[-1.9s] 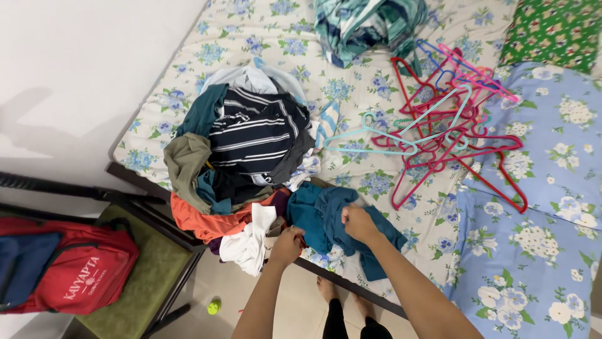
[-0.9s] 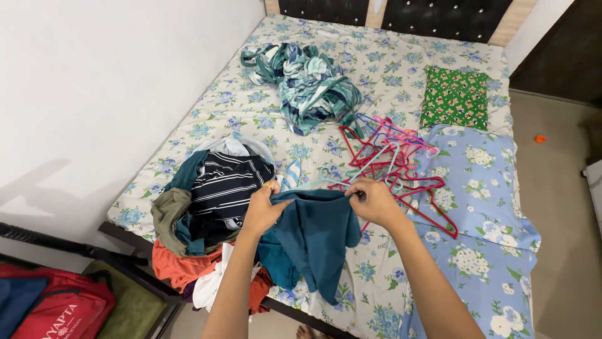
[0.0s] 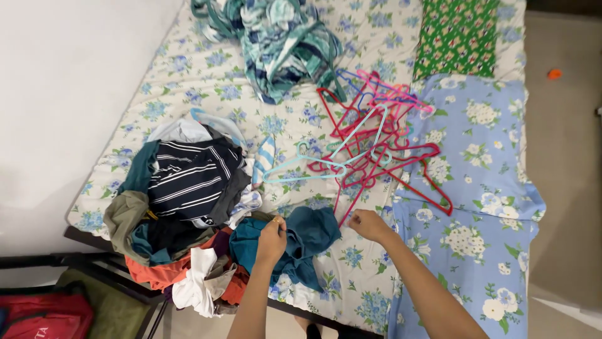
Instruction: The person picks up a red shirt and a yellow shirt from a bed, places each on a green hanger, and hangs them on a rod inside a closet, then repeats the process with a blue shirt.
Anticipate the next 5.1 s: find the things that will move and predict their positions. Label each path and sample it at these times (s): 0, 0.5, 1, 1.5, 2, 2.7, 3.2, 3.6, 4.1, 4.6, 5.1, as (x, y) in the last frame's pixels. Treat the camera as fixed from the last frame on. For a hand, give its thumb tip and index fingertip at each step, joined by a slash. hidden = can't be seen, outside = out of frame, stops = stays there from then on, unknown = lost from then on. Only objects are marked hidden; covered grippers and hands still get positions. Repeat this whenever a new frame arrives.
dark teal T-shirt: (307, 241) (316, 223) (316, 222) (316, 224) (298, 251) (264, 269) (239, 251) (238, 264) (228, 261) (237, 249) (253, 254)
dark pink plastic hanger: (376, 175) (376, 175) (376, 170) (368, 168) (306, 177) (290, 209) (350, 148) (339, 114) (261, 162) (264, 191) (269, 207)
left hand: (282, 230)/(282, 228) (294, 215)/(303, 213) (295, 217)/(304, 213) (308, 209)/(304, 212) (295, 206)/(297, 194) (257, 223)/(265, 211) (204, 201)/(226, 188) (204, 216)/(229, 211) (166, 204)/(187, 203) (152, 209)/(158, 199) (180, 212)/(192, 201)
right hand: (350, 224)/(354, 223) (350, 213)/(351, 208) (356, 186)/(357, 193) (373, 179)/(369, 177) (322, 203)/(316, 198) (286, 195)/(288, 196) (392, 163)/(380, 159) (373, 150)/(351, 152) (300, 179)/(292, 172) (286, 208)/(287, 200) (277, 226)/(283, 217)

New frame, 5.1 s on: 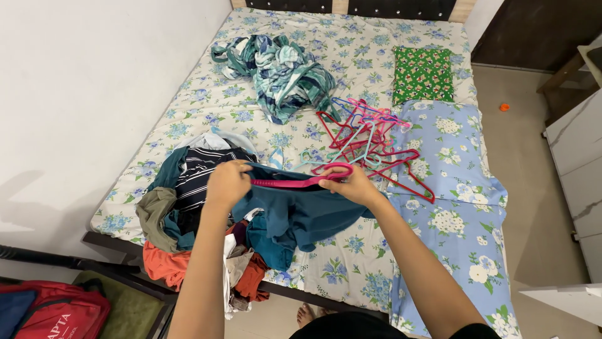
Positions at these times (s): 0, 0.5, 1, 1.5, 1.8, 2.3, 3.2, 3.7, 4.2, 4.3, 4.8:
dark teal T-shirt: (301, 209) (331, 221) (366, 225) (416, 245) (537, 292) outside outside outside outside outside hidden
dark pink plastic hanger: (306, 181) (343, 183) (392, 183) (452, 200) outside outside hidden outside hidden hidden hidden
left hand: (243, 176)/(251, 169) (320, 183)/(325, 164) (335, 181)/(334, 175) (395, 196)/(396, 185) (470, 207)/(466, 175) (601, 270)/outside outside outside outside outside outside
right hand: (321, 184)/(324, 180) (336, 185)/(338, 175) (429, 200)/(435, 176) (473, 230)/(486, 226) outside outside unknown

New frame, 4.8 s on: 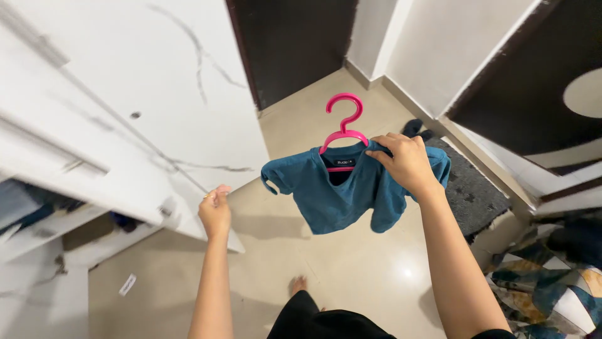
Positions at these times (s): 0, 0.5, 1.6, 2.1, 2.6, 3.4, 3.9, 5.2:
dark teal T-shirt: (346, 191) (370, 175) (375, 77) (366, 38) (348, 10) outside outside outside
dark pink plastic hanger: (343, 140) (384, 118) (363, 34) (353, 2) outside outside outside outside
left hand: (223, 191)/(227, 190) (265, 157)/(250, 142) (340, 57)/(329, 59) (335, 27)/(324, 32) (320, 2)/(311, 3) (280, 1)/(277, 2) outside outside
right hand: (368, 153)/(371, 142) (408, 136)/(412, 126) (420, 37)/(418, 27) outside outside outside outside outside

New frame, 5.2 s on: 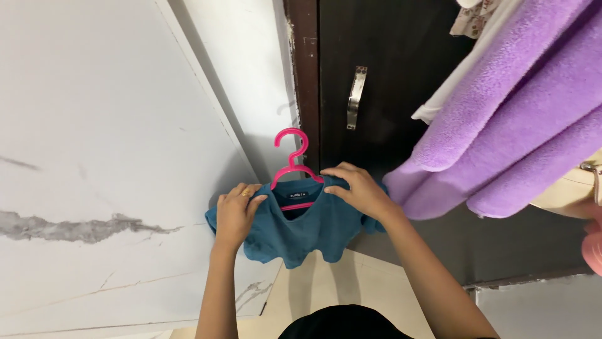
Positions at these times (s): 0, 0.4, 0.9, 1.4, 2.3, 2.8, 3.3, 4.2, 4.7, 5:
dark teal T-shirt: (299, 231) (263, 246) (216, 287) outside outside outside outside outside outside outside
dark pink plastic hanger: (294, 174) (235, 199) (169, 265) outside outside outside outside outside outside outside
left hand: (265, 195)/(260, 187) (208, 233)/(206, 226) (147, 324)/(136, 322) outside outside outside outside outside outside outside
right hand: (328, 191)/(324, 173) (319, 191)/(316, 175) (285, 200)/(281, 187) (225, 230)/(215, 226) outside outside outside outside outside outside

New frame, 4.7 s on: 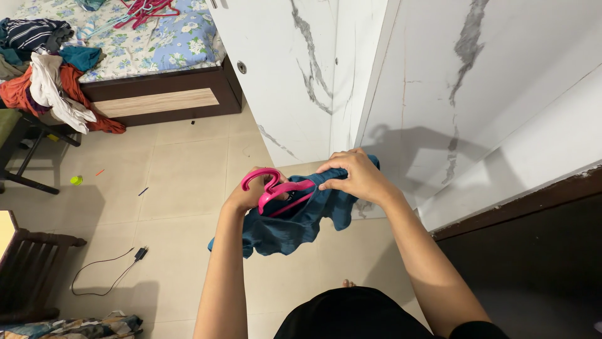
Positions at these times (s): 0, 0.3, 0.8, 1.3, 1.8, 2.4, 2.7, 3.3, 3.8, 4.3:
dark teal T-shirt: (290, 221) (291, 223) (305, 206) (290, 206) (285, 202) (291, 205) (265, 201) (226, 186) (205, 167) (161, 141)
dark pink plastic hanger: (282, 190) (282, 189) (280, 159) (269, 164) (261, 163) (268, 161) (237, 155) (182, 137) (141, 120) (90, 81)
left hand: (288, 199)/(286, 189) (278, 182)/(276, 180) (268, 190)/(247, 197) (257, 182)/(232, 198) (248, 181)/(223, 196) (244, 188)/(225, 190) (201, 192)/(187, 198) (155, 180)/(145, 190) (123, 169)/(116, 180) (77, 137)/(70, 138)
right hand: (320, 190)/(319, 175) (319, 189)/(317, 173) (319, 165)/(323, 153) (333, 160)/(334, 149) (316, 162)/(320, 149) (276, 162)/(289, 161) (266, 163)/(272, 142) (220, 136)/(218, 126) (205, 97)/(208, 89) (149, 61)/(156, 55)

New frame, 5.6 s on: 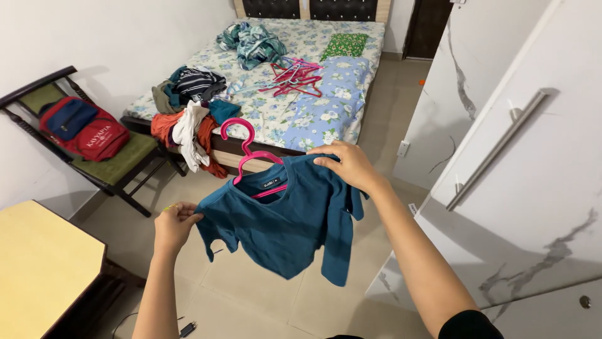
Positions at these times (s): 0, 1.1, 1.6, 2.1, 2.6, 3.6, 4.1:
dark teal T-shirt: (282, 221) (299, 155) (328, 128) (361, 101) (402, 84) (541, 40) outside
dark pink plastic hanger: (258, 162) (298, 107) (326, 80) (355, 62) (409, 46) outside outside
left hand: (200, 217)/(196, 210) (273, 125)/(270, 120) (307, 92)/(304, 88) (336, 77)/(333, 74) (389, 57)/(387, 56) outside outside
right hand: (314, 162)/(309, 152) (336, 116)/(336, 110) (362, 92)/(363, 87) (400, 68)/(401, 67) (444, 56)/(448, 59) outside outside

